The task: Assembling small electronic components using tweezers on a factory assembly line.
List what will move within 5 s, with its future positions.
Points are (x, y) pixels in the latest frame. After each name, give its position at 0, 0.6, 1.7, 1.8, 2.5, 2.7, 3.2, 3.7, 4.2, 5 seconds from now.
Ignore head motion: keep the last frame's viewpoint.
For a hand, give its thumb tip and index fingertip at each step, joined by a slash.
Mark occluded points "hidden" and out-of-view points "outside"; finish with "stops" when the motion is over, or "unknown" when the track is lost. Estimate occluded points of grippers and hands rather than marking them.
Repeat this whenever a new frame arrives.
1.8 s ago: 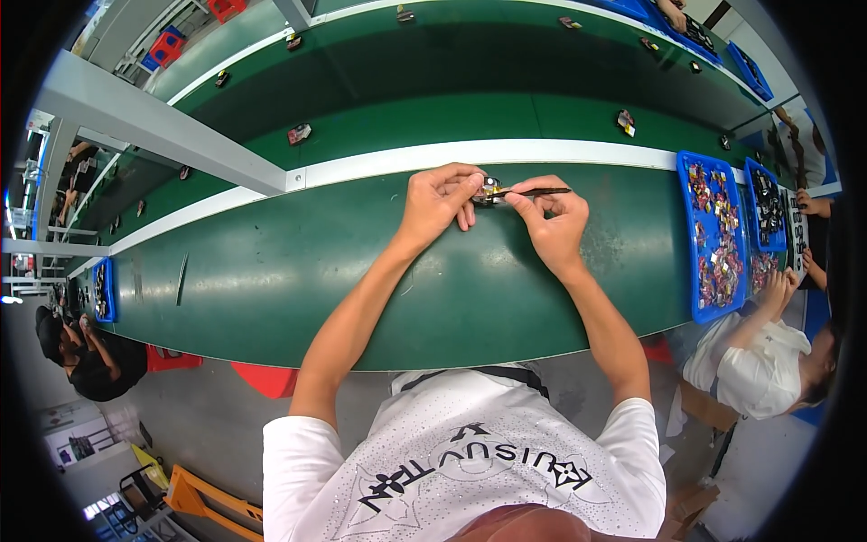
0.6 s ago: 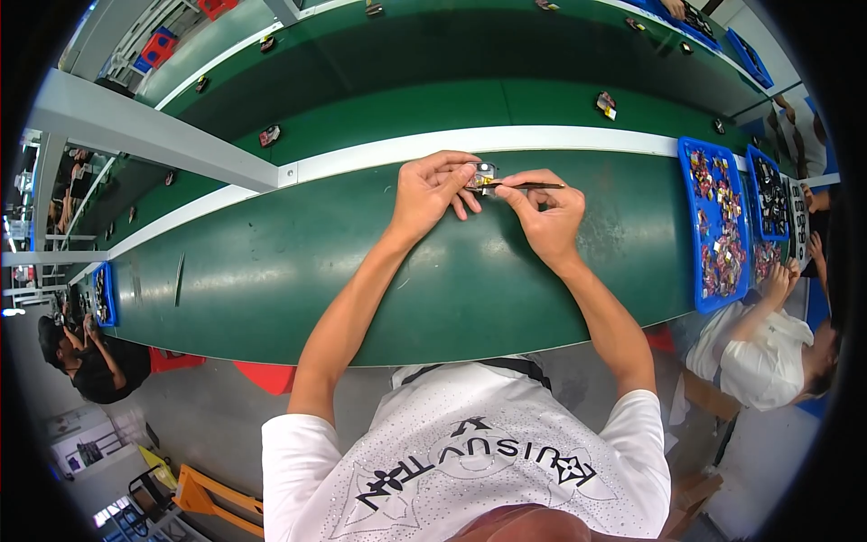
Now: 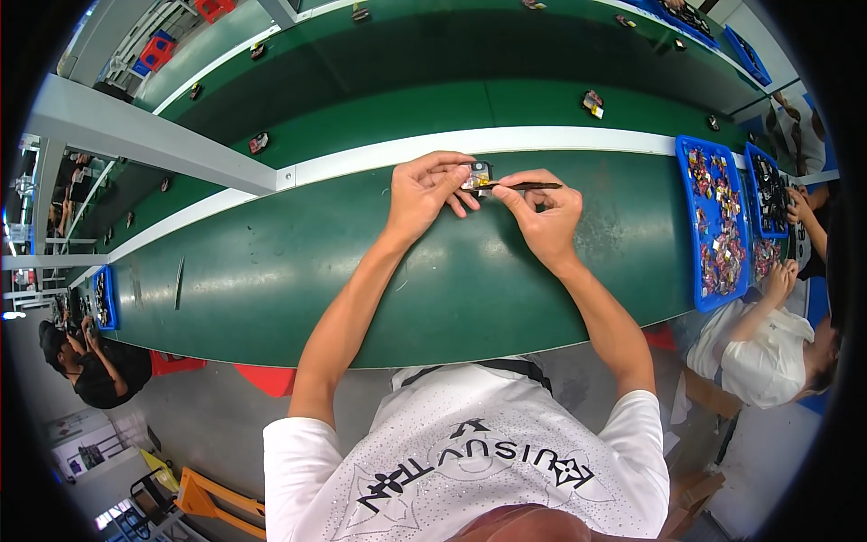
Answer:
black tweezers: (520, 187) (517, 192) (499, 196) (499, 194) (485, 198) (487, 196) (510, 188) (503, 190) stops
small electronic module with battery: (477, 178) (480, 179) (559, 184) (558, 185) (563, 189) (562, 188) (467, 93) (508, 97) stops
small electronic module with battery: (592, 103) (592, 103) (592, 103) (592, 103) (592, 103) (592, 103) (592, 103) (592, 103) (534, 105) (510, 149)
left hand: (466, 167)/(473, 160) (465, 167)/(471, 162) (462, 170)/(463, 160) (460, 170)/(461, 160) (461, 166)/(460, 159) (462, 168)/(460, 160) (406, 87)/(402, 86) (487, 80)/(490, 75) (500, 93)/(498, 86) (448, 127)/(451, 124)
right hand: (499, 187)/(505, 184) (495, 193)/(500, 186) (490, 194)/(493, 193) (488, 194)/(491, 192) (484, 196)/(484, 197) (484, 195)/(484, 193) (492, 185)/(501, 181) (487, 188)/(494, 184) stops

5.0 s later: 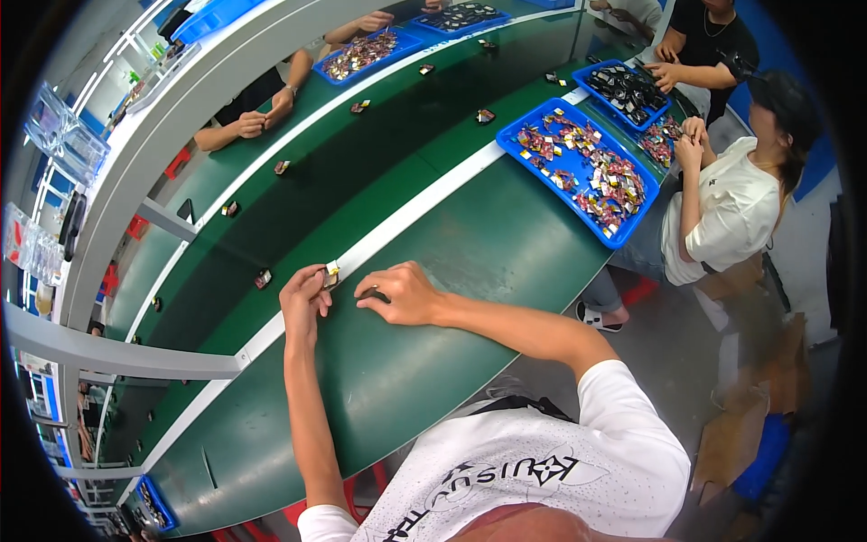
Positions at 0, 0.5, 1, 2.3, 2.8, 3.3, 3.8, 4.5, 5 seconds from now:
black tweezers: (374, 294) (372, 279) (389, 266) (388, 269) (388, 277) (387, 278) (385, 280) (373, 294) (363, 300)
small electronic module with battery: (331, 276) (336, 293) (331, 297) (349, 294) (354, 291) (357, 290) (360, 288) (359, 291) (341, 290)
left hand: (321, 271)/(325, 266) (333, 293)/(332, 289) (347, 289)/(346, 284) (352, 289)/(352, 282) (352, 289)/(354, 283) (351, 289)/(353, 283) (350, 290)/(353, 284) (346, 292)/(347, 287) (342, 294)/(337, 285)
right hand: (364, 303)/(364, 295) (362, 296)/(366, 287) (378, 278)/(380, 271) (377, 282)/(376, 275) (377, 285)/(379, 278) (376, 287)/(379, 280) (376, 290)/(377, 282) (368, 301)/(367, 298) (362, 304)/(357, 303)

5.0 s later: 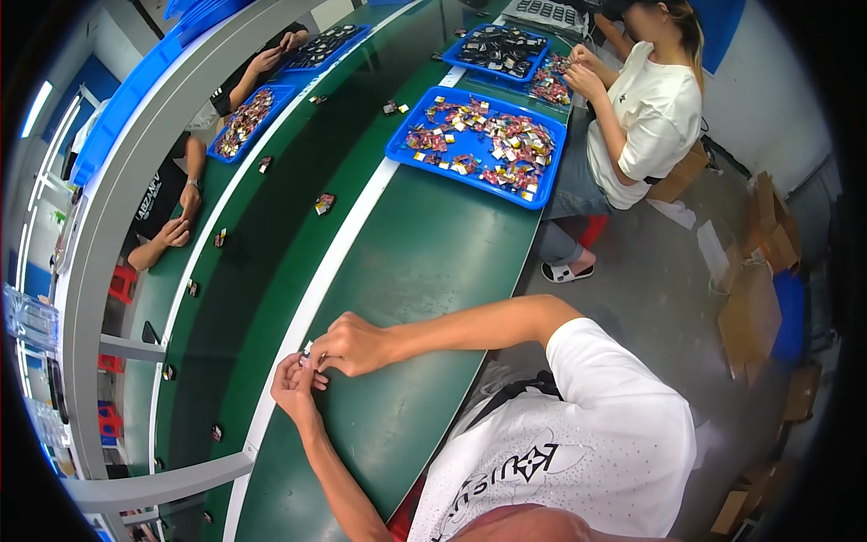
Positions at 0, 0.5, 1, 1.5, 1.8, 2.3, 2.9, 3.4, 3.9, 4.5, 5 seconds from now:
black tweezers: (325, 359) (322, 353) (331, 354) (335, 352) (332, 352) (329, 353) (331, 354) (330, 348) (334, 345) (330, 317) (339, 313)
small electronic module with battery: (308, 355) (300, 352) (242, 358) (238, 385) stops
small electronic module with battery: (324, 205) (324, 205) (324, 205) (324, 205) (321, 218) (299, 253) (291, 333) (294, 367) stops
left hand: (308, 359)/(301, 353) (297, 356)/(292, 351) (220, 353)/(212, 353) (313, 224)/(318, 217) (311, 231)/(322, 223) (299, 250)/(298, 245) (286, 330)/(284, 323) (299, 352)/(302, 348) (309, 351)/(309, 348) (307, 348)/(312, 345) (318, 346)/(317, 337)
right hand: (326, 362)/(321, 363) (322, 359)/(319, 355) (325, 361)/(323, 357) (328, 359)/(327, 354) (327, 360)/(326, 354) (325, 363)/(324, 356) (326, 365)/(326, 358) (330, 360)/(327, 353) (332, 355)/(329, 349) (327, 333)/(326, 325) (333, 328)/(332, 322)

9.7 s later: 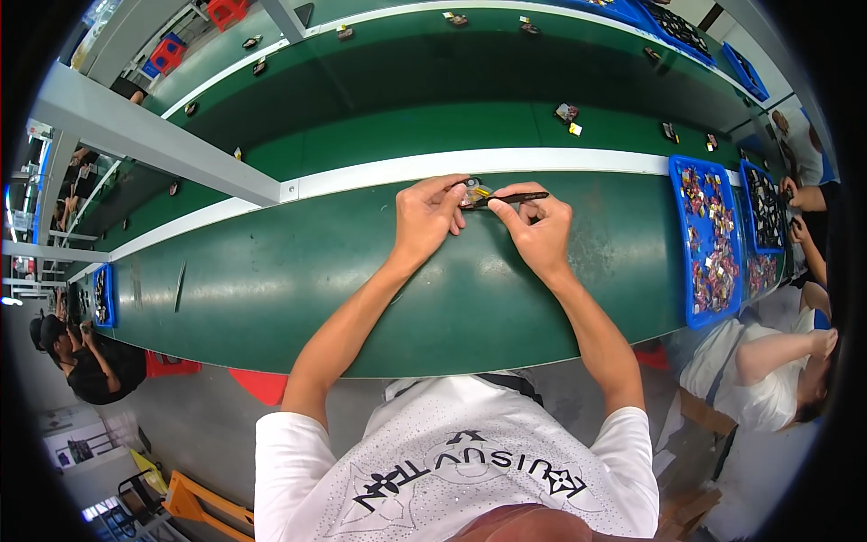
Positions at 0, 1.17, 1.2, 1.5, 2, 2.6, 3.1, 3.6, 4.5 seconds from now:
black tweezers: (512, 198) (487, 207) (487, 208) (481, 210) (494, 202) (487, 208) (486, 210) (482, 212) (515, 197)
small electronic module with battery: (474, 194) (445, 190) (445, 189) (435, 182) (450, 179) (345, 122) stops
small electronic module with battery: (568, 114) (568, 114) (568, 114) (568, 114) (568, 114) (568, 114) (536, 117) (533, 132) (479, 199)
left hand: (463, 188)/(467, 178) (460, 191)/(463, 179) (461, 190)/(463, 179) (451, 187)/(452, 176) (458, 180)/(459, 170) (457, 86)/(452, 74) (494, 107)/(493, 98) (485, 114)/(484, 111) (459, 186)/(462, 184)
right hand: (497, 201)/(505, 202) (480, 209)/(481, 206) (480, 209)/(481, 206) (475, 207)/(478, 206) (484, 200)/(487, 199) (474, 206)/(480, 203) (475, 209)/(481, 205) (469, 212)/(475, 209) (495, 199)/(500, 195)

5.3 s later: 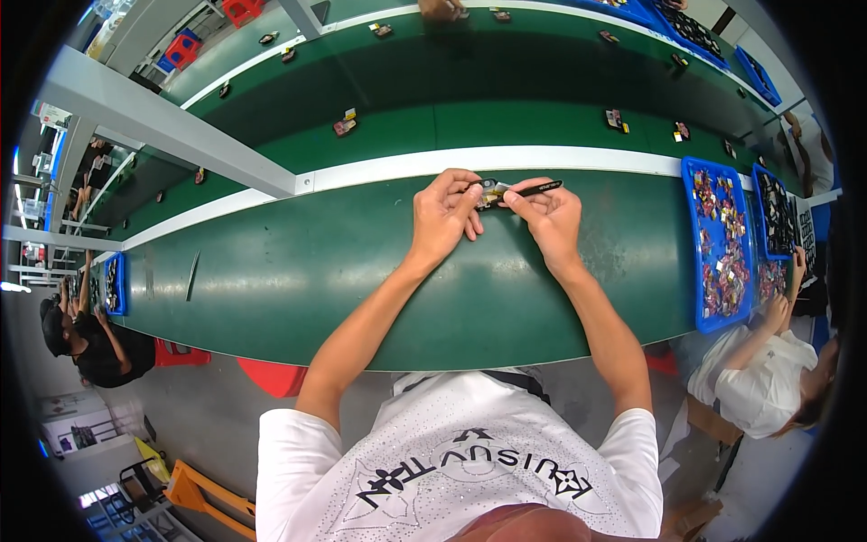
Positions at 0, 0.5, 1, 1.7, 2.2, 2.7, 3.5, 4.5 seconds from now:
black tweezers: (528, 191) (528, 191) (527, 199) (525, 200) (515, 207) (519, 208) (513, 214) (515, 197)
small electronic module with battery: (489, 194) (488, 195) (486, 199) (488, 195) (487, 193) (491, 193) hidden (476, 159)
right hand: (510, 195)/(512, 190) (511, 196)/(512, 189) (506, 202)/(511, 197) (503, 202)/(509, 197) (499, 210)/(503, 203) (501, 210)/(504, 206) (496, 213)/(502, 210) (502, 199)/(508, 195)

